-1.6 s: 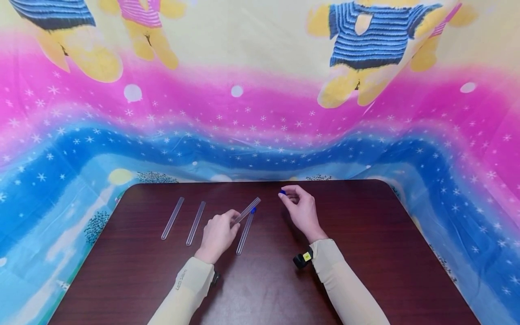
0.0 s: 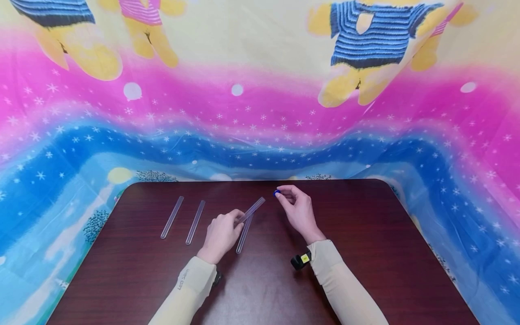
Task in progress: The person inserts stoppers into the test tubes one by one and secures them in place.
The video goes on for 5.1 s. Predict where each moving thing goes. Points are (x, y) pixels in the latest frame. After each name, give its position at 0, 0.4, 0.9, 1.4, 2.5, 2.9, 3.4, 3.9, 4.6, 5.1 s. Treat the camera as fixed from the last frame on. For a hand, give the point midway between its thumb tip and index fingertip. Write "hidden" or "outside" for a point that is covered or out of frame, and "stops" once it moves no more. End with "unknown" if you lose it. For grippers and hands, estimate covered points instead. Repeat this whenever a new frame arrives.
clear test tube: (247, 214) (248, 214) (251, 214) (253, 215) (255, 215) (256, 215) (257, 215) (257, 215) (258, 213) (261, 212)
left hand: (246, 220) (247, 220) (249, 221) (250, 220) (256, 220) (258, 220) (258, 219) (259, 219) (261, 218) (263, 218)

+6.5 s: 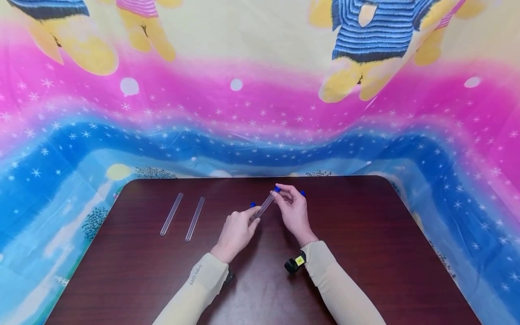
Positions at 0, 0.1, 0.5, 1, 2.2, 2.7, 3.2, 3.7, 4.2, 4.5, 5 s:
clear test tube: (262, 209) (261, 209) (258, 207) (252, 206) (241, 208) (234, 209) (232, 213) (231, 217) (230, 219) (230, 221) (229, 223)
blue stopper: (276, 190) (276, 189) (272, 187) (263, 185) (251, 187) (242, 188) (238, 192) (238, 196) (237, 198) (237, 200) (237, 202)
left hand: (263, 213) (263, 213) (259, 212) (252, 211) (242, 214) (237, 215) (233, 217) (233, 221) stops
right hand: (277, 190) (277, 190) (281, 189) (287, 187) (299, 188) (301, 187) (303, 186) (305, 185) (307, 185) (306, 186) (305, 190)

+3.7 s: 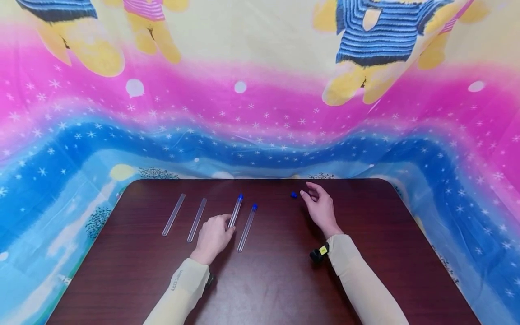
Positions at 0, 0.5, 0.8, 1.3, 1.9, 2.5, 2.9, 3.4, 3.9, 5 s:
left hand: (235, 222) (235, 223) (235, 224) (234, 225) (235, 224) (235, 223) (231, 221) (225, 219) (219, 218) (203, 220)
right hand: (307, 187) (309, 187) (308, 188) (307, 191) (306, 194) (304, 197) (305, 200) (307, 199) (310, 198) (311, 198)

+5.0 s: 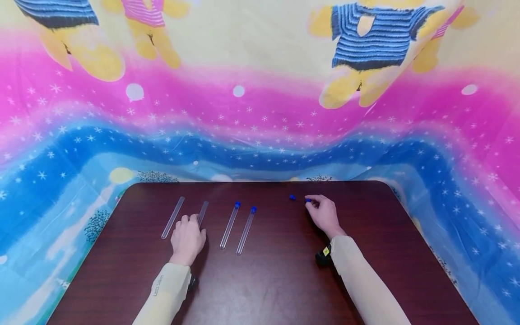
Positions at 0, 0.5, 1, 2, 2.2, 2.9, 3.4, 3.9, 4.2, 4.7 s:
clear test tube: (200, 220) (202, 223) (204, 221) (208, 215) (209, 214) (214, 213) (219, 212) (223, 213) (227, 213) (231, 215)
left hand: (202, 223) (199, 230) (197, 229) (207, 221) (209, 220) (214, 219) (219, 219) (224, 222) (226, 222) (230, 222)

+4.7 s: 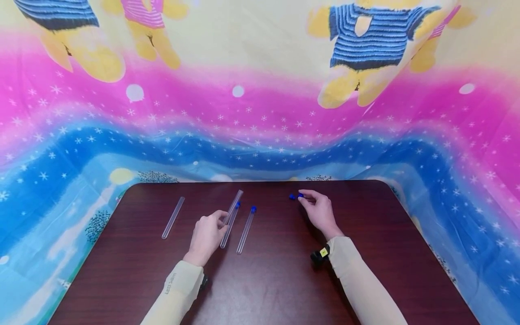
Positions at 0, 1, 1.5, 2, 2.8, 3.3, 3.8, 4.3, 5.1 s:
clear test tube: (230, 212) (239, 214) (242, 215) (246, 215) (251, 217) (253, 216) stops
blue stopper: (301, 195) (296, 193) (294, 193) (291, 192) (285, 193) (281, 193) (279, 194) (277, 196) (274, 198)
left hand: (230, 221) (238, 223) (241, 224) (246, 225) (248, 227) stops
right hand: (302, 195) (298, 193) (296, 192) (293, 192) (288, 193) (282, 194) (281, 194) (279, 195) (277, 198)

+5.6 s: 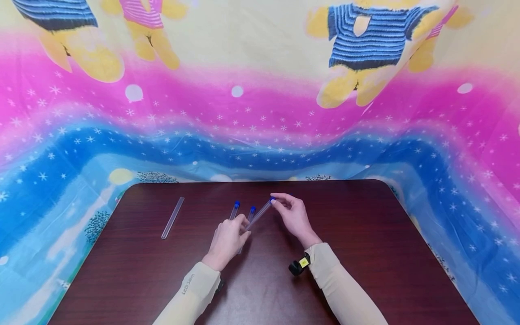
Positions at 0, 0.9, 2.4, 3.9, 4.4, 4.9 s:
left hand: (252, 230) (255, 228) (260, 224) stops

